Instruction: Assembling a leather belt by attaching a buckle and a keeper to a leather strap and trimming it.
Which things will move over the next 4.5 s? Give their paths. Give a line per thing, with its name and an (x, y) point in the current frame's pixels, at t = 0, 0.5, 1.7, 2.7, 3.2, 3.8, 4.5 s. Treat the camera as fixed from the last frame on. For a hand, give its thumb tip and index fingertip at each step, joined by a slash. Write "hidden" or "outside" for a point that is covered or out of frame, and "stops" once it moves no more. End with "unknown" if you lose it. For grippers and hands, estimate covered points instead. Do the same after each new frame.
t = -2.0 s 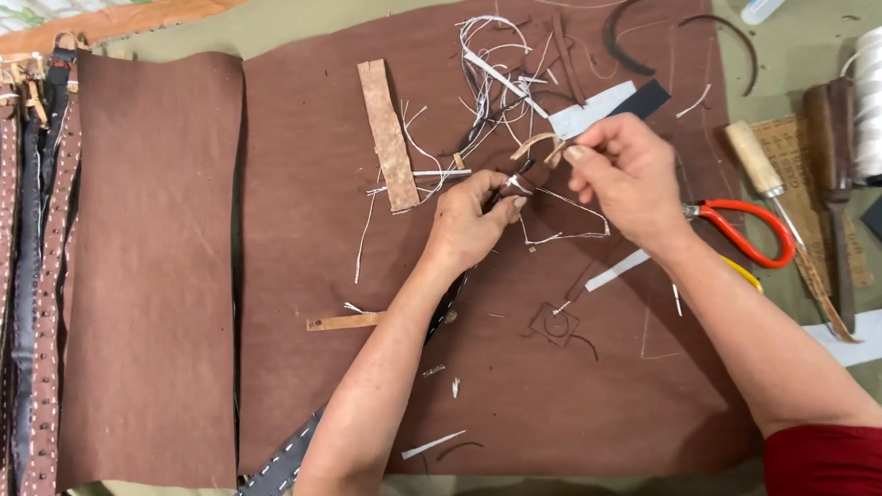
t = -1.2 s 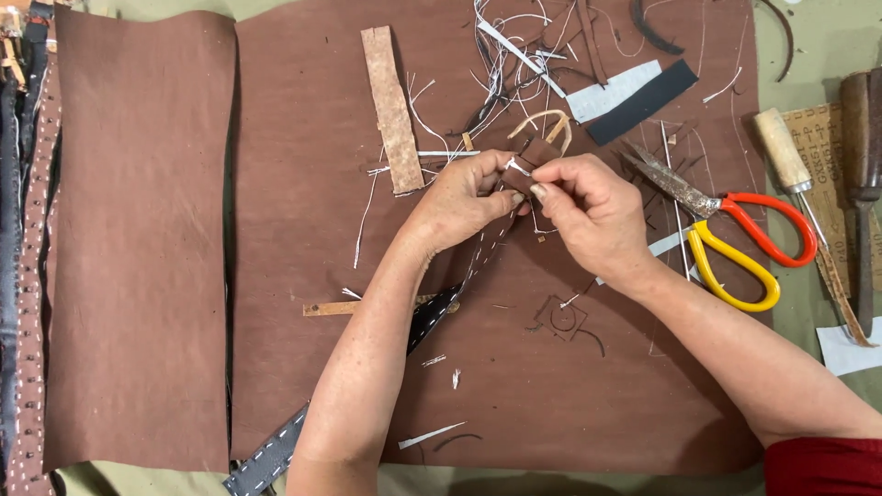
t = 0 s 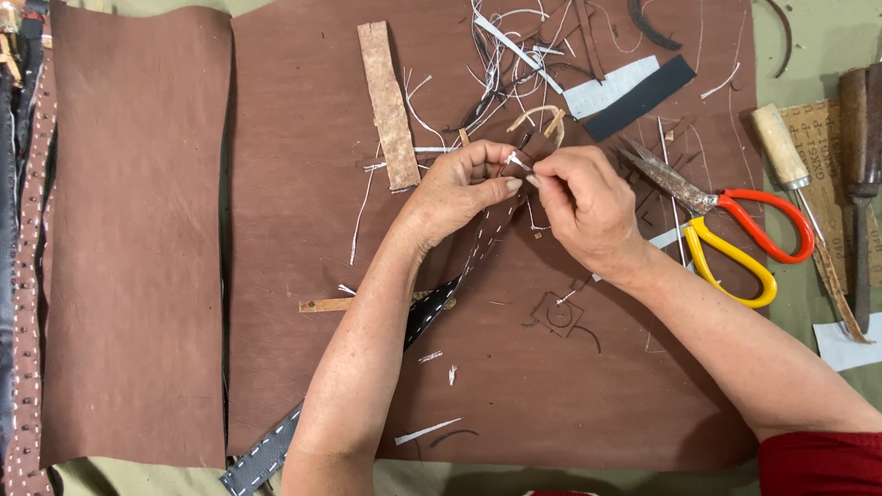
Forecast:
right hand: (543, 170)/(537, 165) (531, 178)/(526, 179) (546, 169)/(538, 165) (556, 173)/(548, 190) (550, 169)/(547, 179) (545, 170)/(544, 183) (548, 169)/(547, 192)

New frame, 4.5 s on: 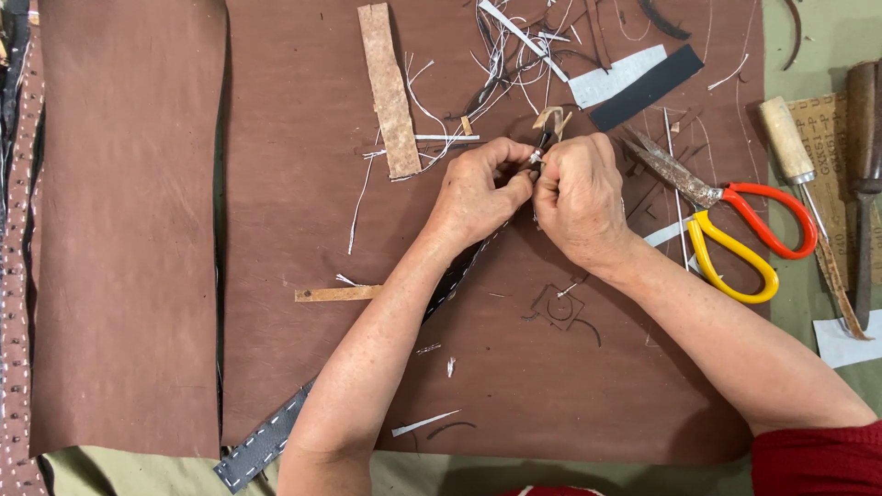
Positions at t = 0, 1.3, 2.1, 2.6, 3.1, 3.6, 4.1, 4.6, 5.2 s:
left hand: (527, 176)/(535, 157) (529, 168)/(532, 156) (516, 156)/(516, 142) (525, 167)/(526, 148) (527, 166)/(532, 146) (531, 176)/(532, 146) (527, 166)/(528, 137) (534, 170)/(539, 141) (531, 174)/(534, 114)
right hand: (554, 160)/(553, 183) (559, 166)/(559, 184) (569, 139)/(585, 128) (544, 149)/(556, 163) (547, 149)/(551, 155) (541, 163)/(551, 153) (539, 179)/(544, 146) (539, 175)/(554, 162) (534, 176)/(550, 156)

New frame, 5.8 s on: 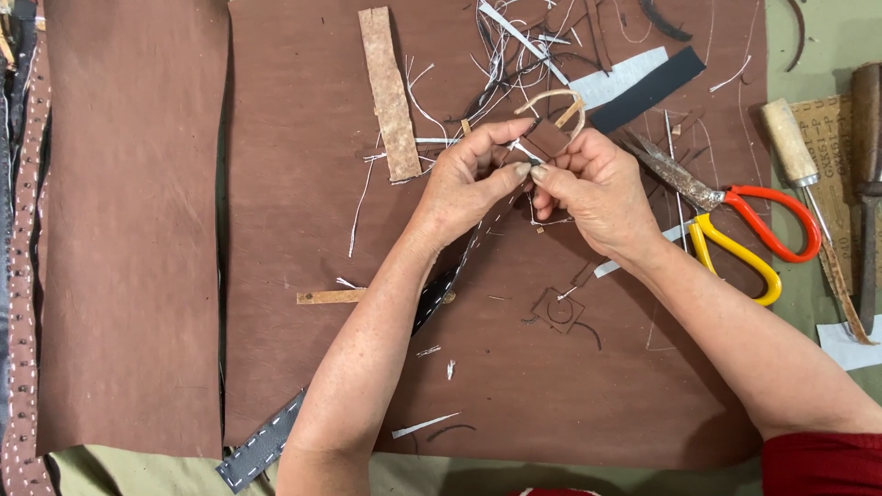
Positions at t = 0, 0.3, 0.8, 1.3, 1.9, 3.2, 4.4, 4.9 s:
tan curved belt buckle: (555, 105) (551, 103) (545, 109) (549, 113) (552, 114) (546, 105) (545, 112) (537, 112)
right hand: (532, 171)/(544, 156) (562, 154)/(592, 145) (557, 159)/(553, 159) (563, 162)/(557, 181) (563, 167)/(567, 178) (542, 165)/(555, 180) (548, 165)/(563, 165) (544, 163)/(556, 161)

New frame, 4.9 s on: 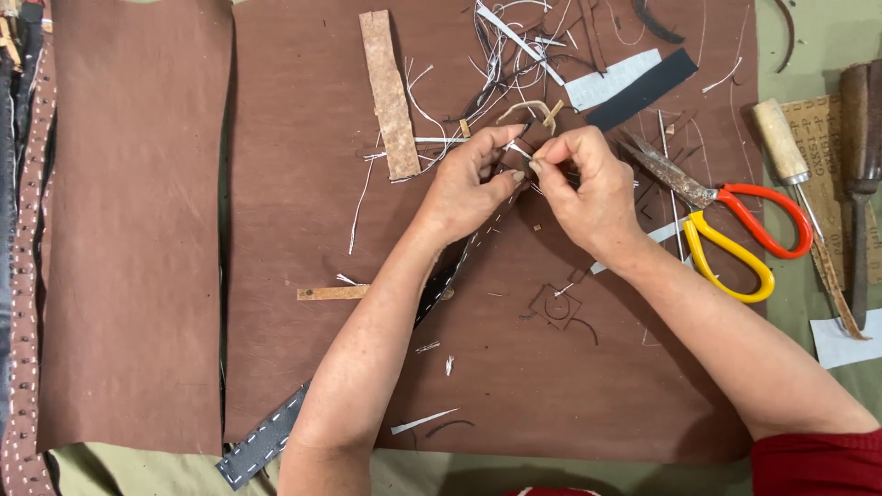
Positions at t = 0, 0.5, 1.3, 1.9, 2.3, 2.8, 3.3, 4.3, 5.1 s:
tan curved belt buckle: (533, 113) (539, 113) (535, 99) (558, 117) (558, 116) (544, 105) (537, 110) (543, 111) (548, 113)
left hand: (518, 177)/(527, 127) (526, 185)/(534, 134) (510, 177)/(511, 127) (529, 188)/(530, 151) (532, 179)/(530, 155) (522, 167)/(521, 145) (520, 176)/(526, 151) stops
right hand: (540, 163)/(552, 161) (542, 164)/(549, 172) (588, 128)/(563, 129) (546, 148)/(553, 142) (545, 147)/(554, 140) (534, 168)/(535, 160) (535, 164)/(536, 157) (557, 154)/(554, 146) (540, 166)/(537, 159)

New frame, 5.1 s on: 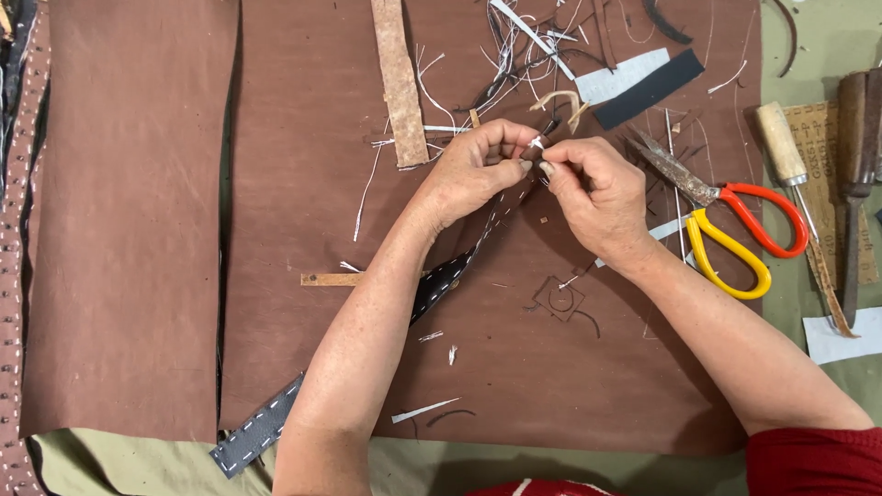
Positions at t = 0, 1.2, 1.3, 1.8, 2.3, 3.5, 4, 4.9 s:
brown stitched leather strap: (445, 276) (442, 277) (442, 279) (441, 277) (439, 277) (339, 269) (377, 250) (376, 252)
tan curved belt buckle: (560, 105) (560, 104) (559, 104) (563, 106) (566, 105) (577, 111) (576, 91) (590, 117)
left hand: (525, 167)/(537, 140) (523, 171)/(534, 139) (524, 173)/(535, 141) (525, 171)/(533, 141) (530, 168)/(534, 129) (485, 192)/(461, 127) (535, 153)/(535, 138) (547, 164)/(547, 141)
right hand: (549, 158)/(547, 150) (541, 161)/(550, 167) (536, 166)/(550, 169) (531, 166)/(548, 171) (534, 161)/(546, 161) (533, 166)/(540, 157) (573, 133)/(597, 88) (596, 114)/(592, 102)

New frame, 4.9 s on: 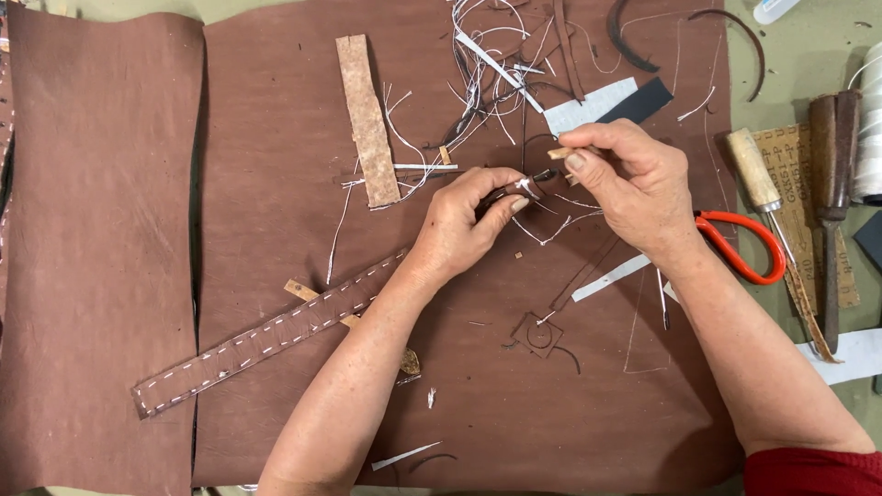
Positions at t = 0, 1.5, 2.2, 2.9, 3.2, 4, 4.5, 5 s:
tan curved belt buckle: (562, 156) (558, 184) (556, 188) (554, 192) stops
left hand: (524, 199)/(523, 176) (526, 205)/(531, 183) (527, 207)/(533, 184) (525, 206)/(532, 181) (524, 207)/(532, 186) (526, 209)/(535, 188) stops
right hand: (569, 153)/(564, 141) (564, 187)/(557, 174) (563, 189)/(549, 181) (575, 189)/(548, 187) (576, 195)/(549, 194) (566, 196)/(546, 196) stops

